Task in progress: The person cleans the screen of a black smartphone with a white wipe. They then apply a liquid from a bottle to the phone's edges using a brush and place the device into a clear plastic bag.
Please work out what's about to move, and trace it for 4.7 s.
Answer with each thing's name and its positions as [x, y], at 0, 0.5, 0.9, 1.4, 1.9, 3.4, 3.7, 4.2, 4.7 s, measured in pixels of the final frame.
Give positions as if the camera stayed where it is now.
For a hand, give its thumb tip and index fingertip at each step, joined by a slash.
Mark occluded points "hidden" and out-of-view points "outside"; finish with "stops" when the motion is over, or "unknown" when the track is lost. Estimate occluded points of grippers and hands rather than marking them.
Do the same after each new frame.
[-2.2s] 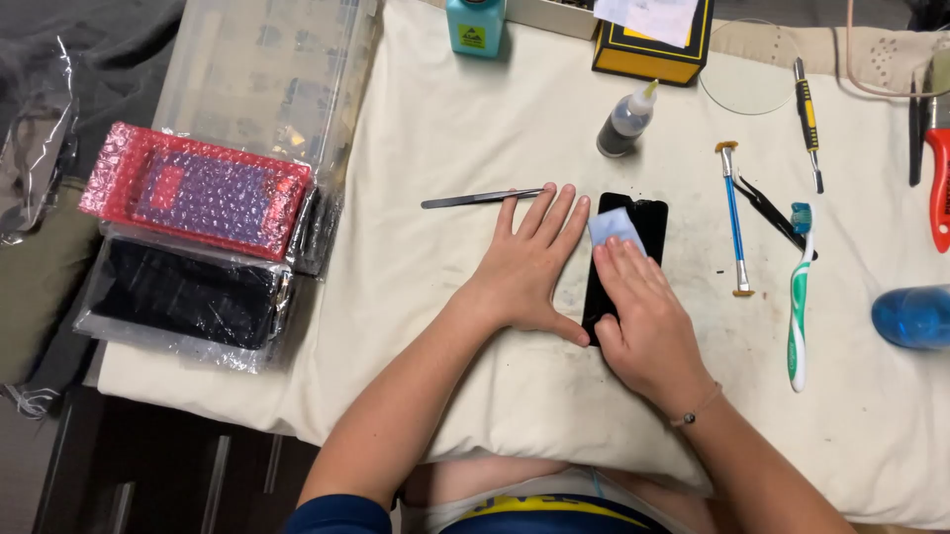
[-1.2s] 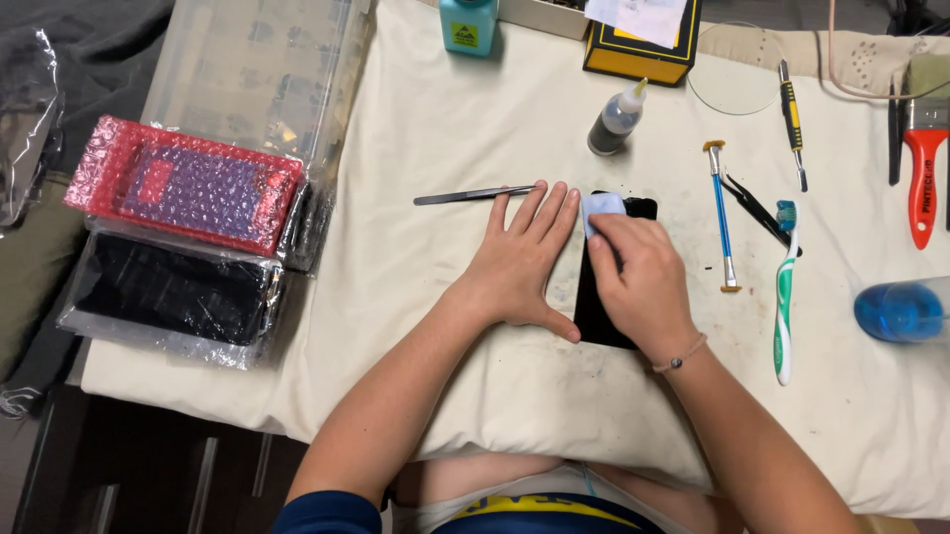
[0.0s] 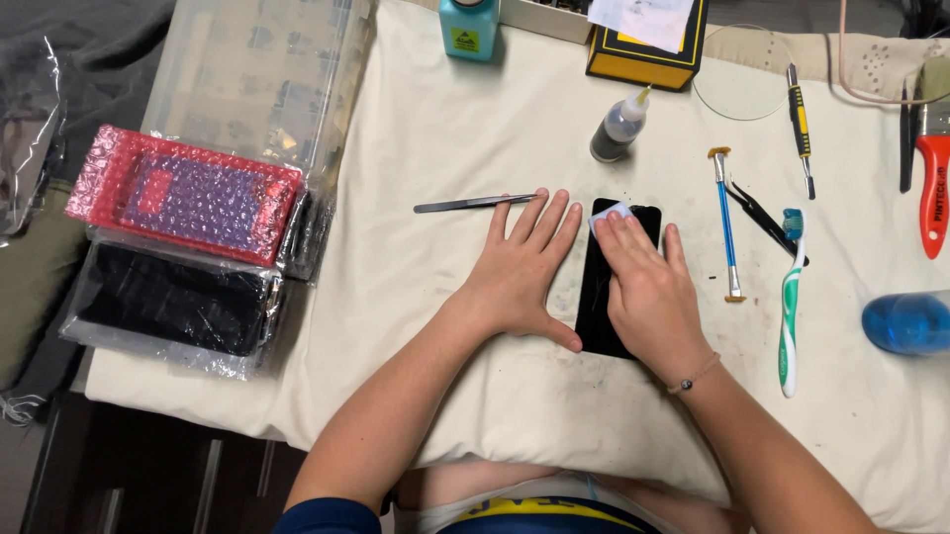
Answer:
bluish-white wipe: [610, 218] [608, 194] [603, 237] [590, 309] [602, 326] [625, 210] [626, 211] [618, 264] [608, 308]
right hand: [615, 266]/[599, 220] [613, 239]/[597, 195] [619, 289]/[583, 246] [599, 360]/[570, 320] [629, 378]/[589, 339] [624, 250]/[617, 213] [627, 251]/[614, 215] [614, 309]/[606, 268] [636, 364]/[594, 317]

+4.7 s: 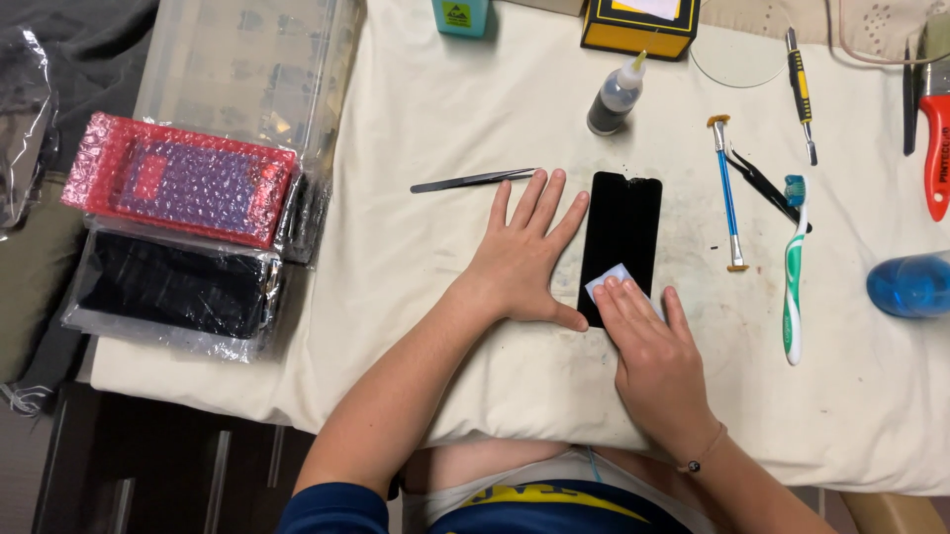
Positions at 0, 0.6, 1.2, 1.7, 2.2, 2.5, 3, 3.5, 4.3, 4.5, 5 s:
bluish-white wipe: [609, 282] [608, 312] [621, 298] [620, 233] [630, 182] [651, 189] [636, 291] [606, 315] [618, 249] [591, 288] [608, 227]
right hand: [639, 337]/[595, 291] [641, 371]/[589, 325] [657, 354]/[611, 307] [625, 276]/[610, 237] [630, 220]/[619, 184] [652, 231]/[640, 194] [630, 347]/[624, 302] [643, 361]/[597, 327] [651, 303]/[607, 259] [625, 333]/[580, 303] [642, 284]/[597, 237]

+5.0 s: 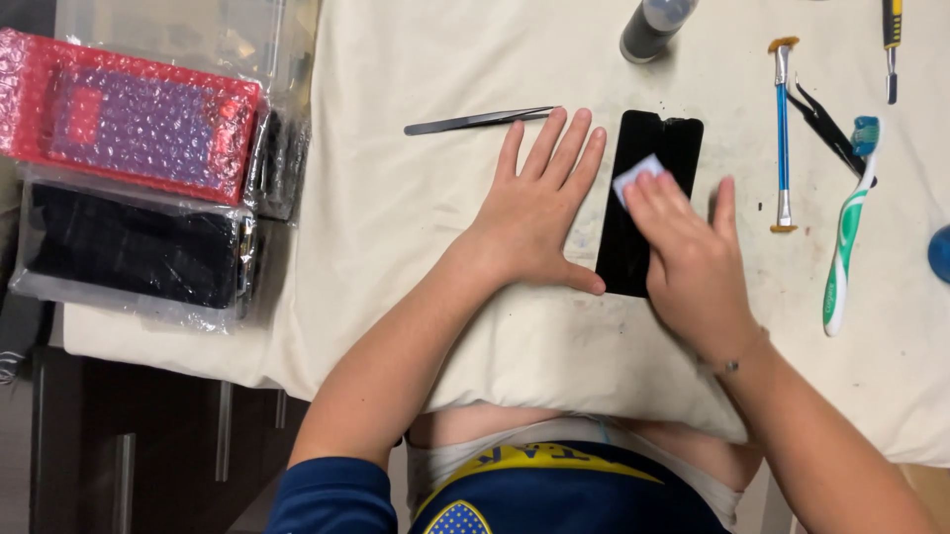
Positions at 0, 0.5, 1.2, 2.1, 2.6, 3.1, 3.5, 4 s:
black smartphone screen: [647, 206] [646, 208] [647, 206] [652, 203] [632, 188] [626, 186] [626, 182] [629, 178]
bluish-white wipe: [638, 177] [623, 107] [619, 184] [679, 186] [698, 131] [681, 141] [598, 165] [558, 214]
left hand: [604, 291]/[601, 133] [602, 292]/[591, 134] [602, 293]/[591, 133] [610, 304]/[606, 160] [609, 281]/[537, 229] [603, 277]/[533, 230] [599, 270]/[487, 194] [598, 271]/[488, 194]
right hand: [672, 243]/[625, 188] [627, 155]/[612, 109] [623, 244]/[602, 195] [692, 235]/[670, 194] [701, 188]/[685, 138] [686, 213]/[666, 148] [633, 242]/[583, 181] [607, 281]/[549, 232]

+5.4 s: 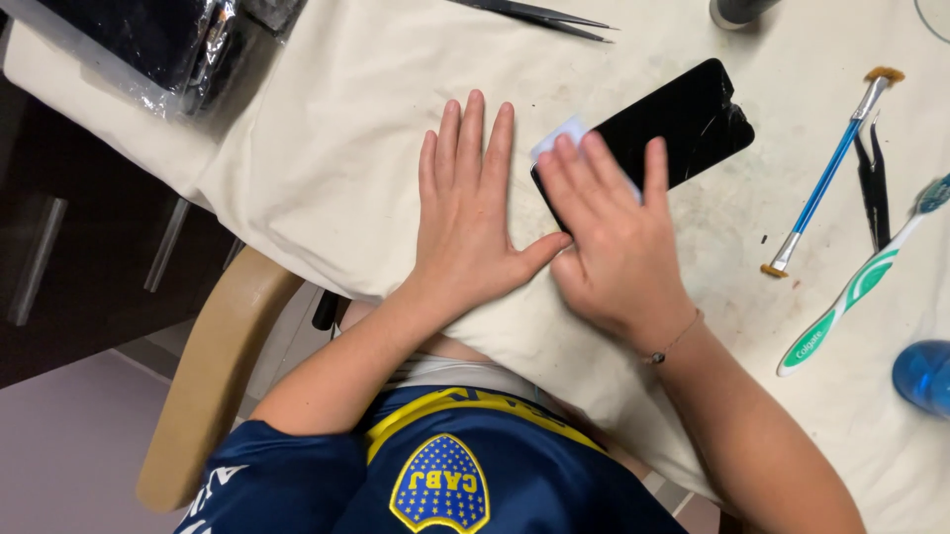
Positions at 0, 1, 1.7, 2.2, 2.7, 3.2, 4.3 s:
bluish-white wipe: [561, 142] [770, 94] [764, 117] [602, 184] [707, 118] [601, 166] [688, 60]
left hand: [576, 234]/[506, 107] [579, 233]/[539, 125] [580, 230]/[529, 166] [545, 243]/[527, 166] [527, 236]/[523, 175] [522, 231]/[523, 176] [516, 230]/[523, 184]
right hand: [560, 233]/[539, 156] [718, 218]/[736, 112] [751, 164]/[732, 134] [624, 244]/[591, 209] [733, 194]/[694, 148] [623, 233]/[578, 190] [686, 171]/[645, 104]

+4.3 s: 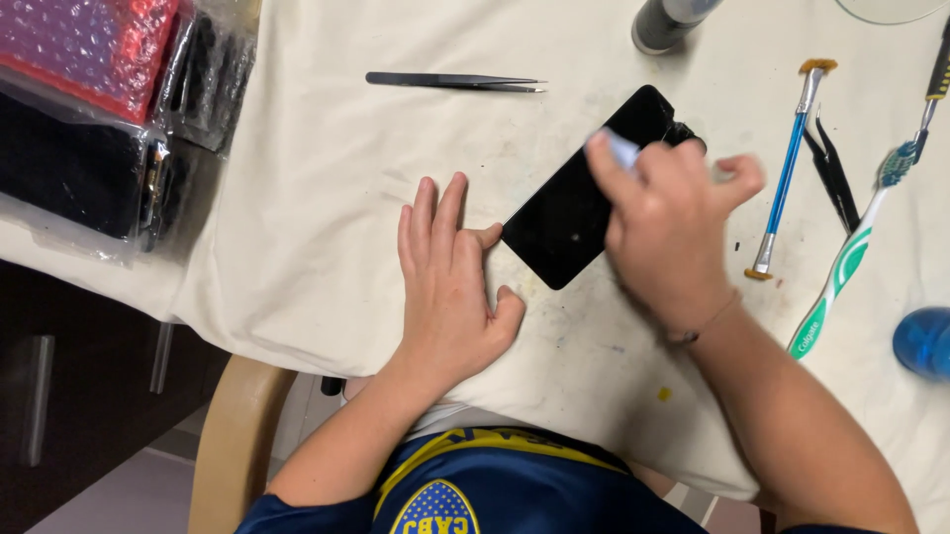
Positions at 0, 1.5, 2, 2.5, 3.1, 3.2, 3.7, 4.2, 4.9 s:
black smartphone screen: [600, 187] [653, 166] [660, 176] [673, 180] [692, 149] [689, 147] [679, 161] [673, 155] [752, 385]
bluish-white wipe: [617, 148] [776, 80] [625, 246] [833, 178] [858, 217] stops
left hand: [496, 294]/[493, 248] [570, 288]/[556, 203] [572, 295]/[550, 212] [604, 266]/[579, 187] [577, 190]/[598, 178] [567, 170]/[582, 177] [610, 229]/[606, 154] [613, 190]/[643, 157] [608, 409]/[689, 379]
right hand: [650, 201]/[594, 146] [746, 140]/[720, 71] [614, 257]/[585, 217] [782, 199]/[769, 140] [776, 173]/[812, 110] [764, 182]/[819, 105] [761, 186]/[813, 97] [753, 191]/[819, 95] [797, 160]/[890, 78]

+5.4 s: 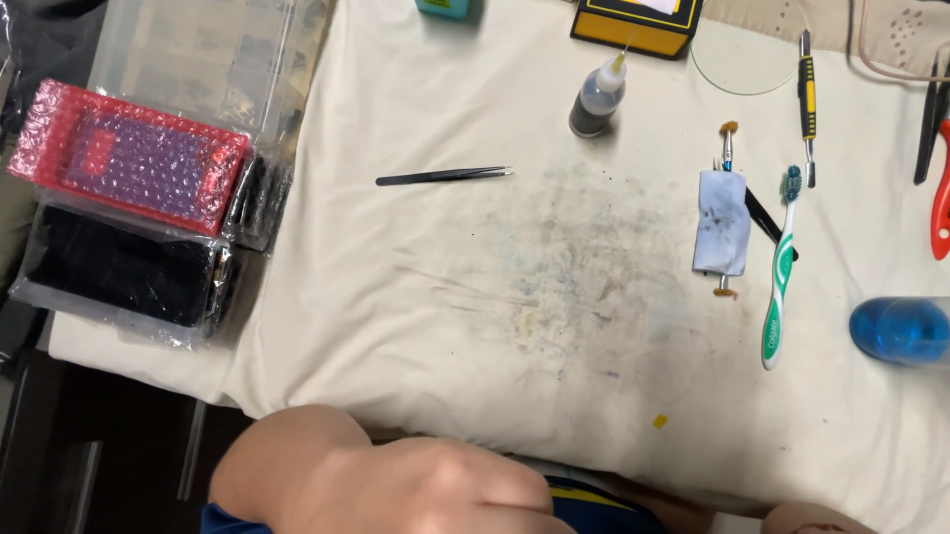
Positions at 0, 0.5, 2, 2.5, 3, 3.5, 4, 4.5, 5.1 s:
black smartphone screen: hidden hidden hidden hidden [663, 451] [601, 284] [584, 281] [596, 263] [596, 263]
blue double-ended brush: [727, 157] [727, 157] [727, 157] [727, 157] [727, 157] [727, 157] [736, 132] [524, 351] [467, 200]
green and white toothbrush: [782, 267] [782, 267] [782, 267] [782, 267] [782, 267] [774, 264] [770, 280] [753, 333] [753, 333]
left hand: outside outside outside outside [586, 506]/[629, 404] [571, 299]/[522, 290] [575, 272]/[575, 222] [563, 319]/[590, 300] [491, 206]/[504, 157]
right hand: [795, 331]/[844, 293] [770, 504]/[813, 503] unknown

